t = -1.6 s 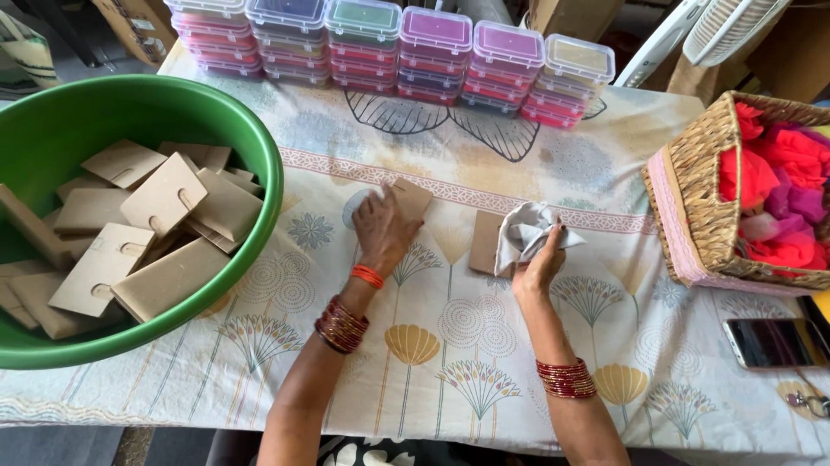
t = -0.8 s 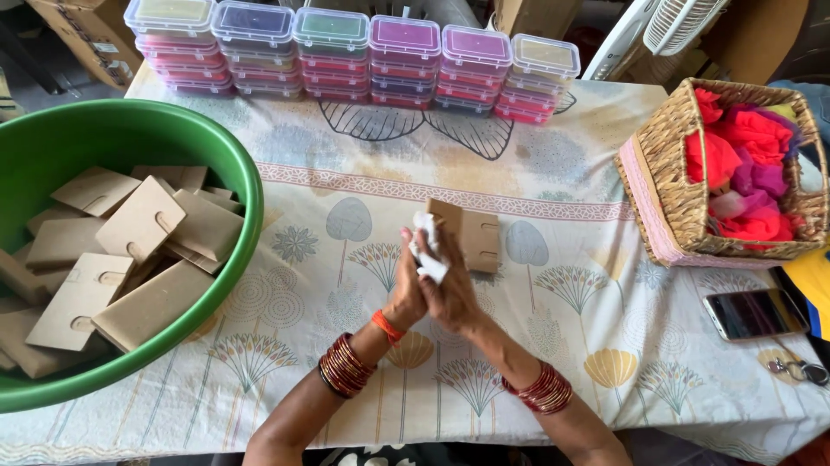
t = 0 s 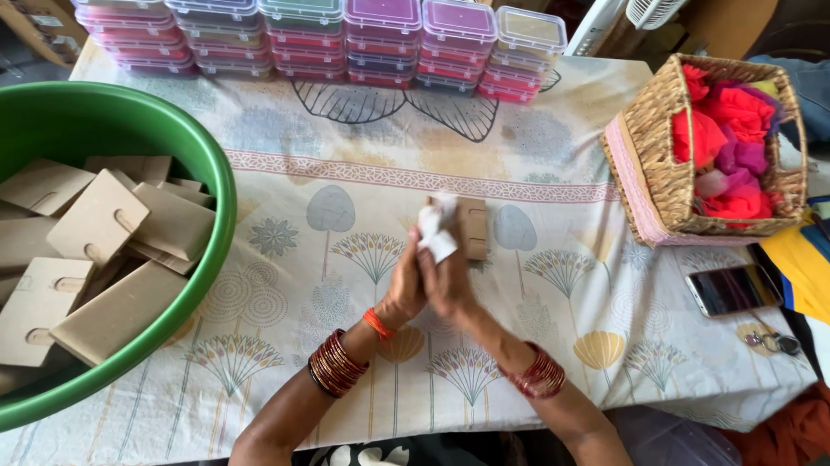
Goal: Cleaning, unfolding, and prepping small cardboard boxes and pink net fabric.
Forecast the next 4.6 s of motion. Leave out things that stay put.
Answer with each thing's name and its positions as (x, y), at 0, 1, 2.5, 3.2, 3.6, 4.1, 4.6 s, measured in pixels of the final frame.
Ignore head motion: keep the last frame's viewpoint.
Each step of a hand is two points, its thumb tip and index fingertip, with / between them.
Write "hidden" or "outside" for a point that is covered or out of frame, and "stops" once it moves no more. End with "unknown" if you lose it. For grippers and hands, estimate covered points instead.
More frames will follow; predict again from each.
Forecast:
white wiping cloth: (437, 229) (441, 236) (424, 233) (430, 253) (454, 235) (446, 252) (477, 225)
small notched brown cardboard box: (432, 214) (439, 221) (424, 218) (409, 227) (437, 243) (441, 234) (460, 244)
left hand: (409, 233)/(436, 226) (423, 243)/(453, 241) (403, 235)/(436, 231) (401, 227)/(387, 205) (422, 242)/(417, 222) (426, 241)/(415, 217) (456, 266)/(465, 252)
right hand: (432, 243)/(441, 211) (433, 252)/(437, 225) (416, 266)/(420, 229) (445, 252)/(436, 223) (468, 244)/(471, 210) (464, 242)/(469, 208) (491, 239)/(507, 207)

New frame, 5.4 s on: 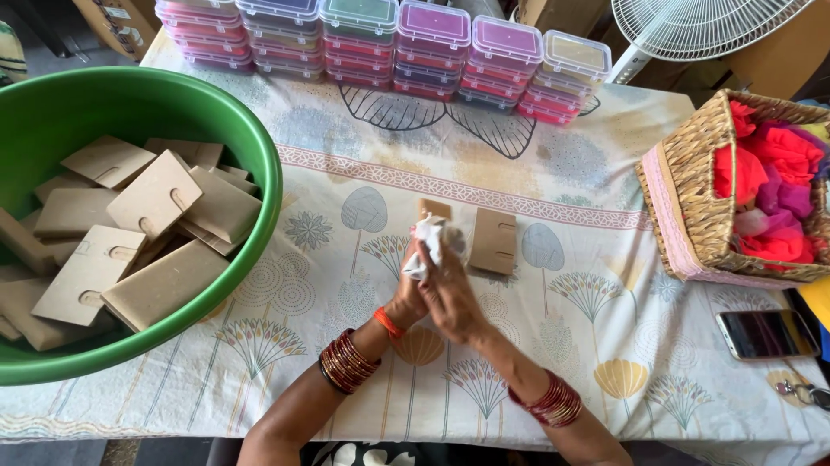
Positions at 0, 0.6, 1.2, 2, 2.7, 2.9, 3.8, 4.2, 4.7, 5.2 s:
white wiping cloth: (431, 245) (444, 253) (499, 233) (426, 256) (502, 221) (499, 228) (541, 227) (525, 209) (493, 207) (497, 208)
small notched brown cardboard box: (434, 220) (445, 233) (455, 245) (446, 229) (474, 260) (481, 255) (412, 210) (396, 219) stops
left hand: (412, 234)/(446, 231) (441, 241)/(463, 230) (433, 237)/(463, 238) (434, 268)/(457, 239) (458, 255)/(478, 253) (466, 254)/(482, 241) (421, 226)/(415, 197) (497, 241)/(479, 200) (479, 218)/(488, 204) (475, 226)/(488, 213)
right hand: (427, 280)/(423, 240) (444, 264)/(446, 225) (499, 238)/(499, 216) (434, 272)/(444, 232) (489, 235)/(492, 209) (501, 239)/(512, 218) (578, 215)/(589, 204) (521, 217)/(562, 198) (498, 237)/(495, 210) (499, 243)/(503, 207)

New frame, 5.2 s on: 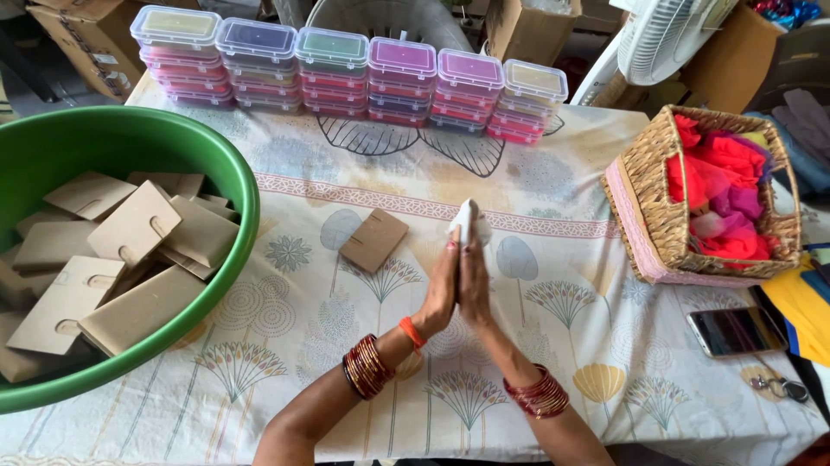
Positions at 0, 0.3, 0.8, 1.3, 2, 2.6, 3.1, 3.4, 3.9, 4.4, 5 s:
white wiping cloth: (467, 223) (453, 233) (469, 230) (473, 230) (423, 251) (474, 225) (445, 264) (478, 223) (482, 218) (480, 222) (451, 241)
small notched brown cardboard box: (459, 265) (454, 267) (447, 270) (444, 280) (433, 244) (450, 275) (430, 245) (454, 267) (458, 266) (457, 269) (436, 268)
left hand: (447, 241)/(461, 229) (429, 233)/(449, 224) (433, 237)/(457, 239) (455, 251)/(426, 238) (427, 244)/(456, 243) (444, 247)/(466, 248) (425, 237)/(428, 228) (445, 251)/(467, 245) (440, 250)/(467, 255) (442, 251)/(466, 256) (431, 244)/(455, 250)
right hand: (470, 256)/(473, 222) (443, 263)/(444, 233) (451, 249)/(454, 231) (455, 245)/(460, 219) (424, 259)/(428, 226) (469, 238)/(473, 214) (462, 256)/(458, 235) (466, 244)/(473, 218) (478, 239)/(484, 212) (473, 245)/(477, 220) (448, 256)/(454, 227)

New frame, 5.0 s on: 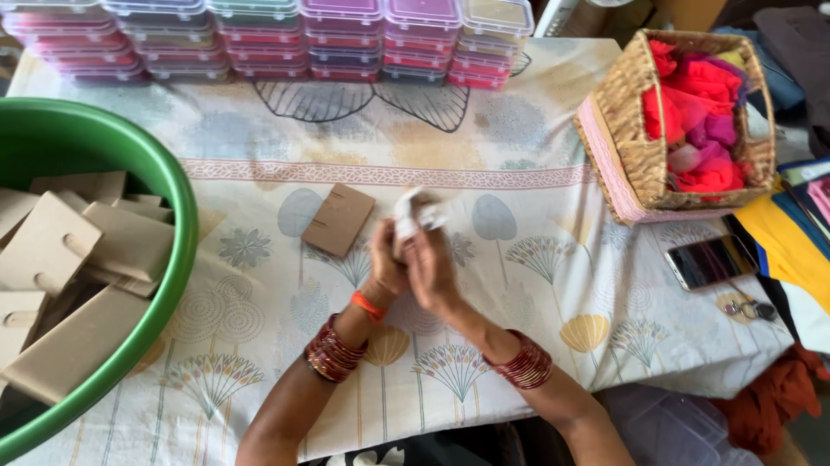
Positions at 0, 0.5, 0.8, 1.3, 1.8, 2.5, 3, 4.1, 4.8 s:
white wiping cloth: (415, 217) (481, 180) (508, 178) stops
small notched brown cardboard box: (403, 242) (431, 245) (446, 255) (440, 260) stops
pink net fabric piece: hidden hidden hidden (657, 96) (676, 51) (539, 116) (434, 220) (397, 218) (393, 225)
bunch of red-pink net fabric: (690, 93) (690, 93) (690, 93) (690, 93) (683, 88) (684, 90) (600, 181) (684, 69) (680, 66)
left hand: (395, 221)/(420, 222) (424, 232)/(454, 217) (440, 243)/(450, 222) (428, 235)/(434, 223) (429, 236)/(435, 226) (434, 233)/(415, 193) (401, 222)/(395, 193) (360, 223)/(366, 204) (357, 229)/(358, 213)
right hand: (414, 235)/(415, 204) (501, 173)/(504, 151) (572, 142)/(575, 128) (651, 104)/(661, 84) (737, 16)/(730, 21) (567, 77)/(549, 85) (514, 185)/(516, 152) (715, 79)/(720, 59) (628, 102)/(628, 95)

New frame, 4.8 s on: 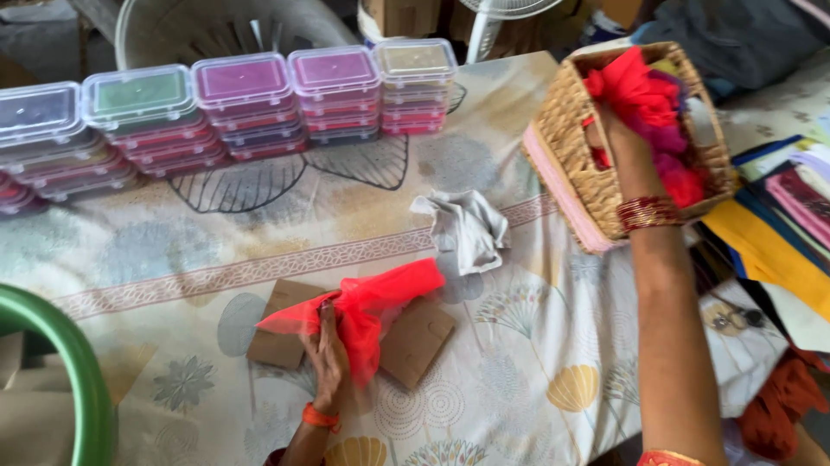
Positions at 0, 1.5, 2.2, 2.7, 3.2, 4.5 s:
white wiping cloth: (466, 229) (446, 215) (250, 346) (474, 233) (423, 342) outside
small notched brown cardboard box: (284, 326) (284, 326) (280, 368) (459, 244) (507, 263) (507, 263)
small notched brown cardboard box: (415, 342) (420, 357) outside (313, 423) (369, 334) hidden
pink net fabric piece: (363, 308) (438, 341) outside (335, 365) (373, 266) (385, 364)
bunch of red-pink net fabric: (633, 88) (643, 146) stops
left hand: (323, 325)/(323, 302) (427, 396)/(415, 371) outside (343, 412)/(313, 378) (362, 288)/(349, 289) (380, 279)/(378, 302)
right hand: (587, 123)/(585, 116) (458, 243)/(445, 222) (317, 398)/(241, 358) (456, 272)/(460, 217) (401, 341)/(384, 321) outside

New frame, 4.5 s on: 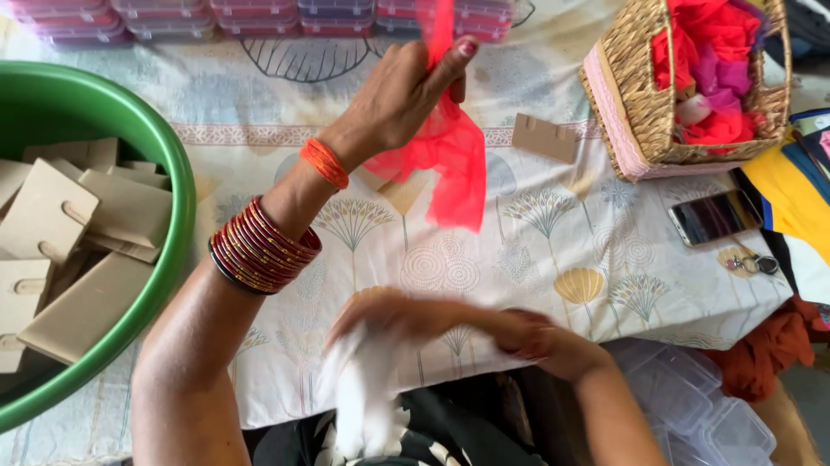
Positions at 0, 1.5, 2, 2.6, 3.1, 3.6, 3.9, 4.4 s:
white wiping cloth: (363, 388) (563, 187) stops
small notched brown cardboard box: hidden (367, 167) (496, 185) (506, 194) stops
pink net fabric piece: (444, 149) (390, 243) (419, 220) (428, 203) (395, 223) (398, 209) (398, 189) (407, 182)
left hand: (464, 49)/(445, 104) (388, 201)/(404, 191) (410, 150)/(434, 181) (390, 157)/(416, 174) (331, 185)/(339, 194) (308, 166)/(325, 173) (318, 145)/(317, 149) (411, 166)/(418, 161)
right hand: (388, 380)/(341, 347) (388, 183)/(362, 151) (483, 196)/(483, 158) (494, 171)/(487, 176) (464, 193)/(473, 157) (482, 187)/(486, 182) (472, 149)/(472, 133) (471, 137)/(475, 119)

